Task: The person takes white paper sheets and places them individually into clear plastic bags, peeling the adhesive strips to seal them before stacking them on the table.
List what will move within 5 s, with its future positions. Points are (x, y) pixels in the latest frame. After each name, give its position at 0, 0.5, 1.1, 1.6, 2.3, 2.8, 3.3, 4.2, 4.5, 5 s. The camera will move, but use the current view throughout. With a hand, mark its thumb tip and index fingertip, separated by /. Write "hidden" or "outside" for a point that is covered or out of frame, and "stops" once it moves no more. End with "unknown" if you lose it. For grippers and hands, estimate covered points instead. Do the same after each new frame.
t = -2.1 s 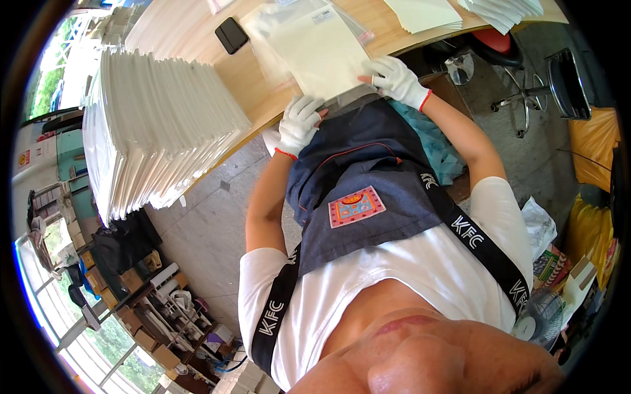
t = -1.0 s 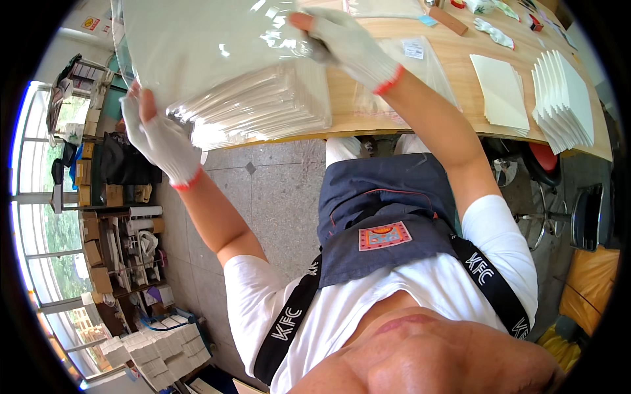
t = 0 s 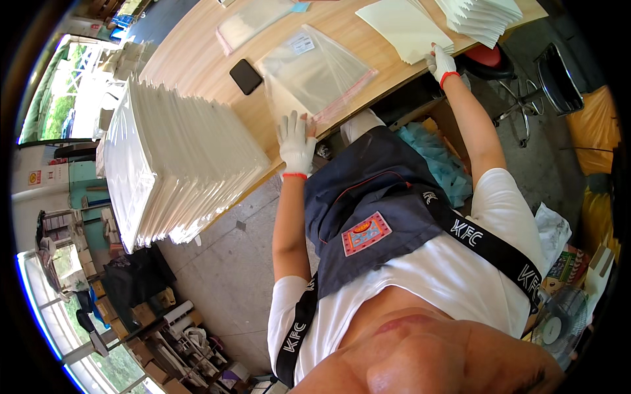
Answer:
white paper sheet: (404, 28) (418, 21) (363, 134) (360, 110) (348, 109) (321, 92) (321, 93) (325, 97) (323, 98) (327, 102)
clear plastic bag: (315, 74) (315, 73) (314, 71) (312, 70) (340, 91) (336, 92) (332, 93) (334, 97) (330, 99) (331, 102)
left hand: (308, 134)/(305, 122) (305, 117)/(304, 110) (319, 110)/(322, 103) (313, 114)/(316, 101) (352, 137)/(353, 132) (332, 148)/(336, 149) (324, 151)/(330, 151) (321, 159)/(325, 160) (320, 154)/(323, 142) (306, 156)/(308, 152)
right hand: (430, 45)/(427, 51) (433, 42)/(430, 43) (428, 117)/(414, 112) (412, 123)/(407, 119) (388, 135)/(384, 131) (356, 137)/(351, 140) (369, 129)/(367, 127) (420, 105)/(422, 108) (426, 127)/(424, 117) (370, 107)/(377, 106)

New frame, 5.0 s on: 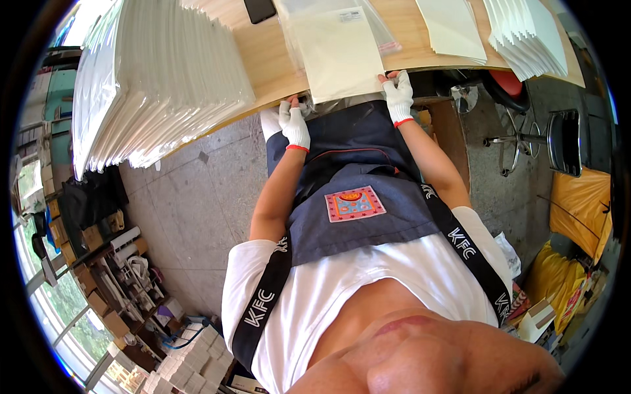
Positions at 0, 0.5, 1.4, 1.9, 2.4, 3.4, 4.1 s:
white paper sheet: (341, 55) (342, 53) (335, 52) (95, 113) (92, 84) stops
clear plastic bag: (341, 57) (342, 53) (335, 52) (95, 113) (92, 84) stops
white paper sheet: (451, 26) (451, 26) (451, 26) (451, 26) (451, 26) (408, 45) (382, 77)
left hand: (295, 103)/(299, 99) (318, 110)/(320, 106) (320, 93)/(316, 96) (52, 173)/(56, 151) (189, 155)/(191, 147) (314, 64)/(315, 54) (311, 54)/(319, 49)
right hand: (381, 78)/(388, 80) (385, 94)/(390, 75) (380, 84)/(379, 89) (165, 24)/(182, 41) (366, 24)/(361, 26) (458, 73)/(448, 66) (416, 113)/(410, 108)

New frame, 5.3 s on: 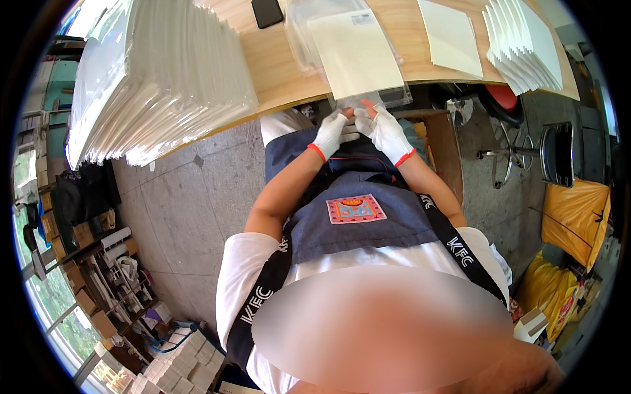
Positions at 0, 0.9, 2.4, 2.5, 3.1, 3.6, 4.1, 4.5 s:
white paper sheet: (357, 54) (352, 61) (98, 89) (107, 80) (99, 70) stops
clear plastic bag: (359, 60) (353, 66) (99, 88) (108, 80) (99, 70) stops
white paper sheet: (450, 38) (450, 38) (450, 38) (450, 38) (450, 38) (458, 34) (390, 102) (384, 88)
clear plastic bag: hidden hidden (324, 41) (324, 41) (324, 41) (336, 36) (340, 32) (335, 28)
left hand: (344, 111)/(350, 111) (317, 117)/(318, 116) (51, 164)/(51, 143) (64, 151)/(63, 129) (285, 131)/(285, 120) (307, 71)/(309, 62) (314, 70)/(319, 62) (314, 66)/(323, 56)
right hand: (373, 106)/(363, 103) (450, 142)/(451, 142) (162, 2)/(173, 22) (146, 16)/(162, 32) (446, 69)/(438, 67) (467, 63)/(462, 61) (431, 124)/(420, 111) (410, 123)/(407, 115)

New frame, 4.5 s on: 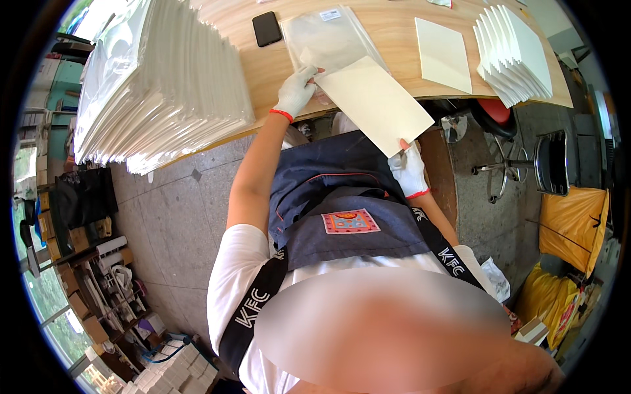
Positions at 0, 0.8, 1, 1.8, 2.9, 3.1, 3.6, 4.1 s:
white paper sheet: (375, 104) (365, 95) (361, 98) (344, 75) (335, 87) (335, 87) (273, 64) (105, 76)
clear plastic bag: (332, 47) (333, 54) (350, 78) (346, 80) (334, 87) (335, 87) (275, 63) (105, 76)
left hand: (312, 84)/(321, 75) (338, 89)/(338, 85) (343, 123)/(346, 118) (316, 133)/(322, 132) (308, 126)/(307, 122) (301, 124)/(299, 121) (221, 125)/(213, 118) (97, 169)/(94, 153)
right hand: (402, 139)/(400, 133) (395, 131)/(392, 126) (378, 142)/(375, 132) (326, 135)/(329, 128) (377, 113)/(379, 110) (383, 108)/(380, 113) (341, 70)/(334, 73) (255, 30)/(244, 33)

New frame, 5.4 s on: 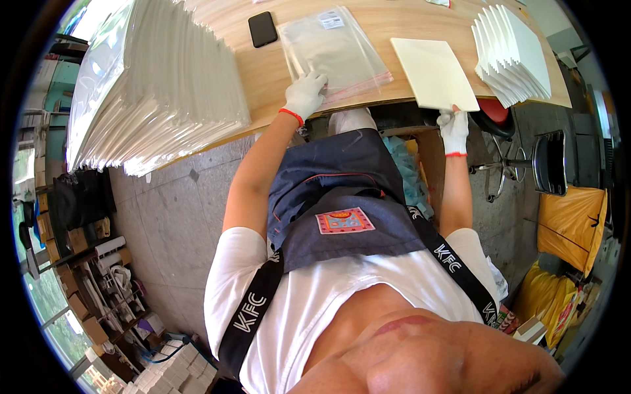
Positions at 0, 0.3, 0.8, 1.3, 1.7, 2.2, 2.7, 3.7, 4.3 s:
white paper sheet: (435, 74) (377, 136) (374, 113) (365, 104) (351, 75) (349, 75) (344, 83) (338, 93) (128, 70)
clear plastic bag: (333, 57) (331, 56) (329, 54) (331, 63) (352, 81) (349, 81) (344, 88) (338, 93) (127, 71)
left hand: (317, 94)/(324, 85) (306, 95)/(317, 86) (316, 97)/(325, 86) (340, 102)/(343, 97) (342, 131)/(347, 132) (319, 134)/(326, 133) (306, 133)/(312, 138) (303, 127)/(301, 127) (73, 153)/(83, 142)
right hand: (453, 108)/(452, 99) (434, 145)/(421, 133) (409, 146)/(405, 137) (400, 138)/(396, 131) (383, 123)/(373, 116) (333, 135)/(335, 130) (443, 178)/(446, 177) (390, 112)/(382, 118) (227, 36)/(240, 56)

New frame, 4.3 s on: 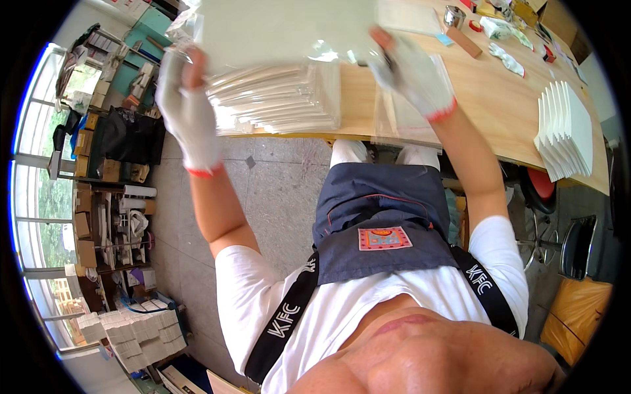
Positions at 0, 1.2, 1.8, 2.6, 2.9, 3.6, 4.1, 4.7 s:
white paper sheet: (286, 25) (230, 13) stops
clear plastic bag: (286, 25) (230, 13) stops
staggered stack of white paper: (564, 128) (560, 142) (560, 152) (544, 123) (522, 105) (517, 108) stops
white paper sheet: hidden hidden hidden hidden hidden (533, 96) (536, 121) (441, 160)
clear plastic bag: (409, 108) (409, 108) (409, 108) (409, 108) (409, 108) (409, 108) (419, 96) (419, 91)
left hand: (208, 55)/(216, 55) (513, 129)/(510, 132) (537, 127)/(537, 133) (505, 117)/(507, 121) (480, 110)/(482, 115) (405, 149)/(407, 129) (393, 126)/(398, 119) (388, 120)/(395, 114)
right hand: (376, 42)/(376, 61) (573, 183)/(562, 184) (569, 184)/(560, 185) (551, 167)/(543, 163) (530, 155)/(523, 153) (530, 124)/(526, 131) (539, 154)/(539, 153) (462, 190)/(460, 185)

